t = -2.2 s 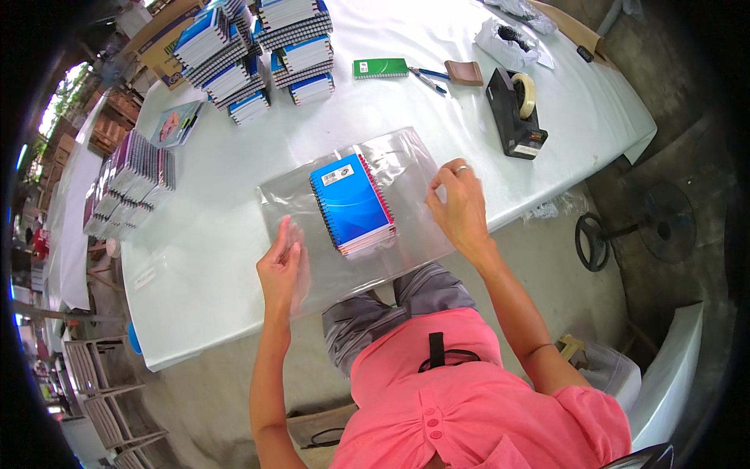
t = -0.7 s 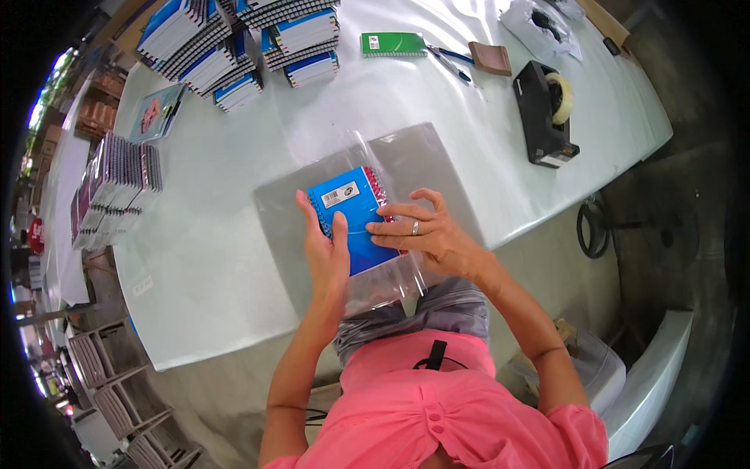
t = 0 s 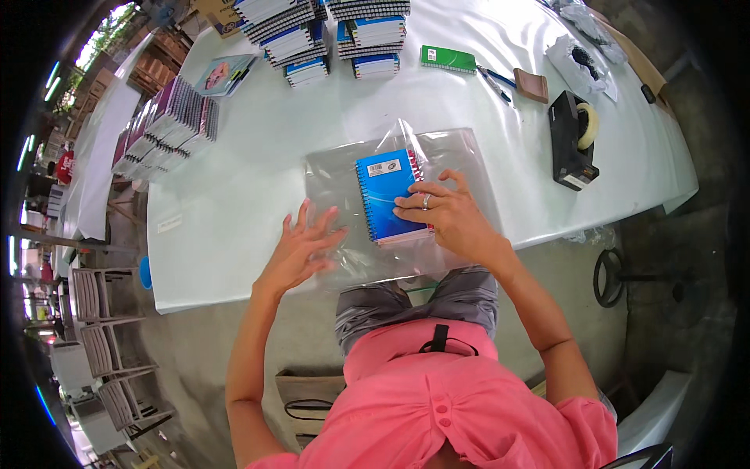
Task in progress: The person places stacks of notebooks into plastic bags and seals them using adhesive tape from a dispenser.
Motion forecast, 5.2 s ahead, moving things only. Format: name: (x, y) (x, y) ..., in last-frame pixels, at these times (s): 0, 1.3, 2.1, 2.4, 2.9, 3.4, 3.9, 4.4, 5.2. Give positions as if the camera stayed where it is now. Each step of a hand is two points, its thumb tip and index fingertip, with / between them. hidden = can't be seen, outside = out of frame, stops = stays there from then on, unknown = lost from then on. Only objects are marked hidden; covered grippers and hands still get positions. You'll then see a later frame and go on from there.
clear plastic wrapping sheet: (387, 211) (385, 202) (401, 204) (402, 204) (402, 203) (398, 206) (397, 205) (393, 205) (398, 211)
left hand: (334, 262)/(346, 231) (325, 159)/(353, 133) (382, 187)/(410, 180) (388, 186)/(413, 174) (389, 176)/(421, 162) (391, 176)/(439, 132) (385, 178)/(441, 131) (379, 185)/(427, 126) (393, 187)/(427, 121)
right hand: (431, 219)/(401, 214) (381, 227)/(388, 225) (444, 213)/(416, 200) (450, 214)/(416, 208) (444, 213)/(416, 209) (454, 207)/(430, 195) (584, 156)/(583, 162) (595, 194)/(598, 197) (404, 201)/(422, 178)

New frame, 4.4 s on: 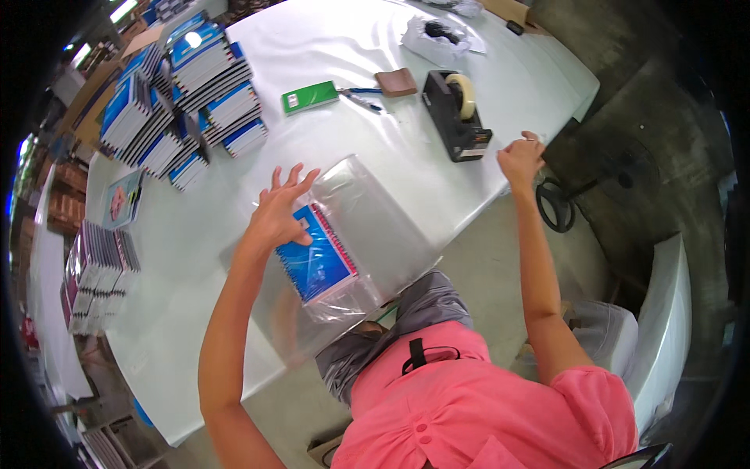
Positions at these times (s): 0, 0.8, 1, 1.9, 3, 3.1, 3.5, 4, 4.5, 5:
clear plastic wrapping sheet: (319, 260) (327, 263) (328, 259) (307, 264) (305, 266) (305, 265) (305, 261) (302, 257) (305, 254) (315, 264)
left hand: (298, 248)/(318, 172) (312, 243)/(316, 166) (311, 240)/(307, 169) (304, 301)/(249, 269) (279, 308)/(236, 280) (298, 311)/(260, 282) (307, 294)/(291, 264) (299, 272)/(288, 245) (291, 260)/(292, 233) (307, 308)/(300, 241)
right hand: (505, 152)/(510, 152) (326, 253)/(333, 224) (329, 253)/(348, 221) (344, 276)/(329, 207) (356, 273)/(335, 229) (349, 286)/(324, 246) (329, 286)/(320, 255) (314, 252)/(316, 238) (317, 246)/(297, 233) (346, 265)/(306, 254)

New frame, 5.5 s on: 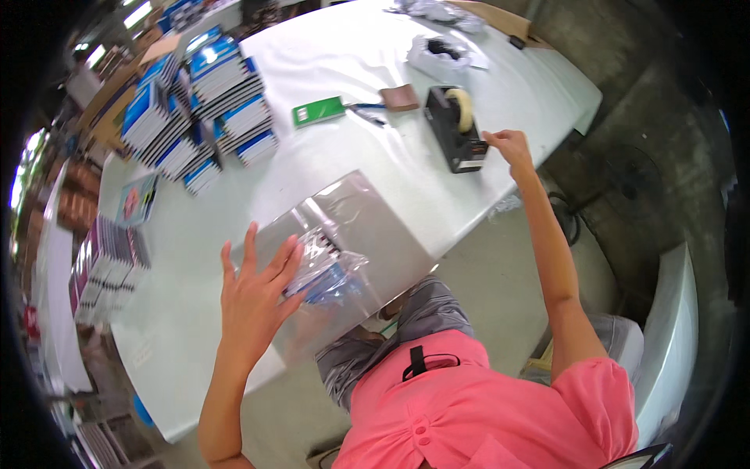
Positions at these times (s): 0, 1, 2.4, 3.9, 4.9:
small stack of spiral notebooks: (314, 267) (313, 265) (309, 246) (298, 262) (298, 264)
clear plastic wrapping sheet: (318, 265) (315, 262) (309, 242) (297, 260) (297, 262)
left hand: (300, 297)/(302, 249) (301, 294)/(303, 246) (211, 242)/(191, 222) (245, 251)/(231, 213) (296, 292)/(291, 261)
right hand: (483, 135)/(490, 138) (333, 260)/(344, 272) (310, 296)/(296, 285) (334, 228)/(328, 230) (330, 283)/(304, 257)

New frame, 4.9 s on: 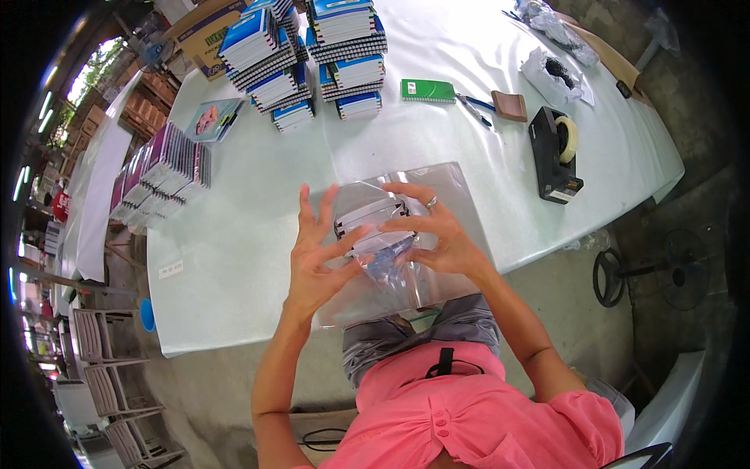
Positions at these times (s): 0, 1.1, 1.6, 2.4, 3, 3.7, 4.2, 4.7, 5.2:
small stack of spiral notebooks: (374, 234) (376, 232) (377, 231) (381, 240) (386, 235) (379, 238) (392, 235) (390, 235) (406, 259)
clear plastic wrapping sheet: (374, 232) (376, 229) (377, 226) (381, 237) (387, 232) (380, 234) (393, 232) (390, 232) (406, 259)
left hand: (360, 260)/(368, 229) (358, 256)/(362, 228) (362, 219)/(349, 178) (367, 267)/(374, 216) (365, 266)/(379, 217) (355, 264)/(367, 214) (368, 263)/(381, 215) (377, 235)/(373, 176) (403, 304)/(430, 250)
right hand: (398, 263)/(384, 230) (394, 243)/(394, 233) (385, 220)/(384, 194) (402, 240)/(379, 223) (583, 169)/(590, 169) (563, 197)/(560, 202) (387, 247)/(395, 263) (389, 251)/(395, 264) (429, 244)/(420, 253)

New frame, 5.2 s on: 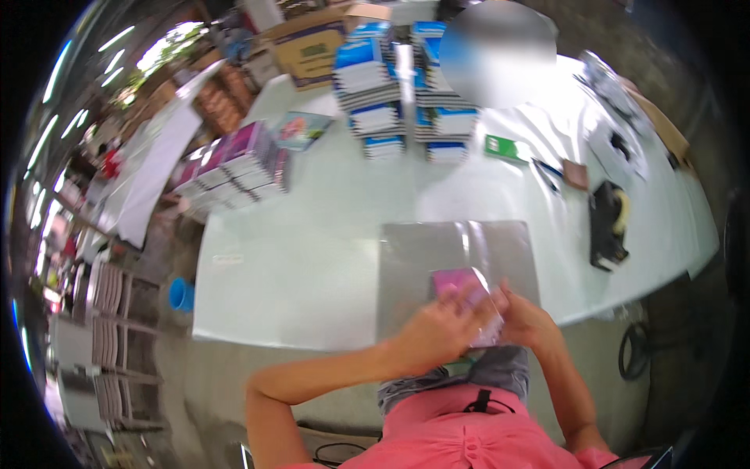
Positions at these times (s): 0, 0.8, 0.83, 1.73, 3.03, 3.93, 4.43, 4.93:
small stack of spiral notebooks: (466, 303) (238, 158) (228, 155) (191, 166) (190, 168) (197, 157) (195, 156) (190, 160)
clear plastic wrapping sheet: (466, 303) (238, 158) (228, 155) (191, 166) (190, 168) (197, 157) (195, 156) (190, 160)
left hand: (461, 341)/(498, 296) (295, 261)/(278, 244) (297, 259)/(281, 242) (300, 262)/(283, 243) (210, 205)/(208, 196) (192, 160)/(162, 156) (204, 164)/(179, 152) (193, 167)/(160, 163)
right hand: (491, 292)/(481, 299) (223, 150)/(229, 150) (218, 144)/(225, 146) (185, 163)/(194, 158) (325, 198)/(330, 181) stops

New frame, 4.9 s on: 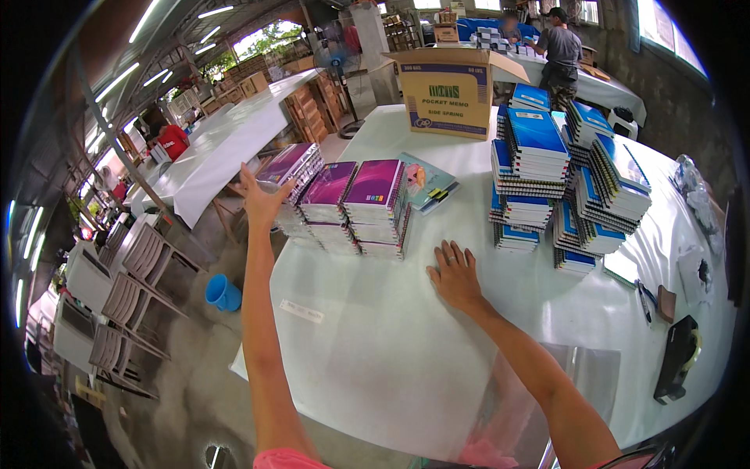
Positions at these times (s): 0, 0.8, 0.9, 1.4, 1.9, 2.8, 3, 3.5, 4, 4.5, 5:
tall pile of blue spiral notebooks: (562, 183) (562, 183) (562, 183) (562, 183) (562, 183) (562, 183) (562, 182) (566, 193) (567, 205) (570, 211) (578, 214)
left hand: (292, 183)/(252, 163) (294, 186)/(256, 173) (284, 186)/(246, 173) (459, 260)/(424, 215) (594, 196)/(596, 198) (454, 190)/(464, 188) (470, 188)/(481, 184) (492, 197)/(502, 196) (488, 206)/(500, 205) (488, 216)/(498, 213) (472, 192)/(480, 188)

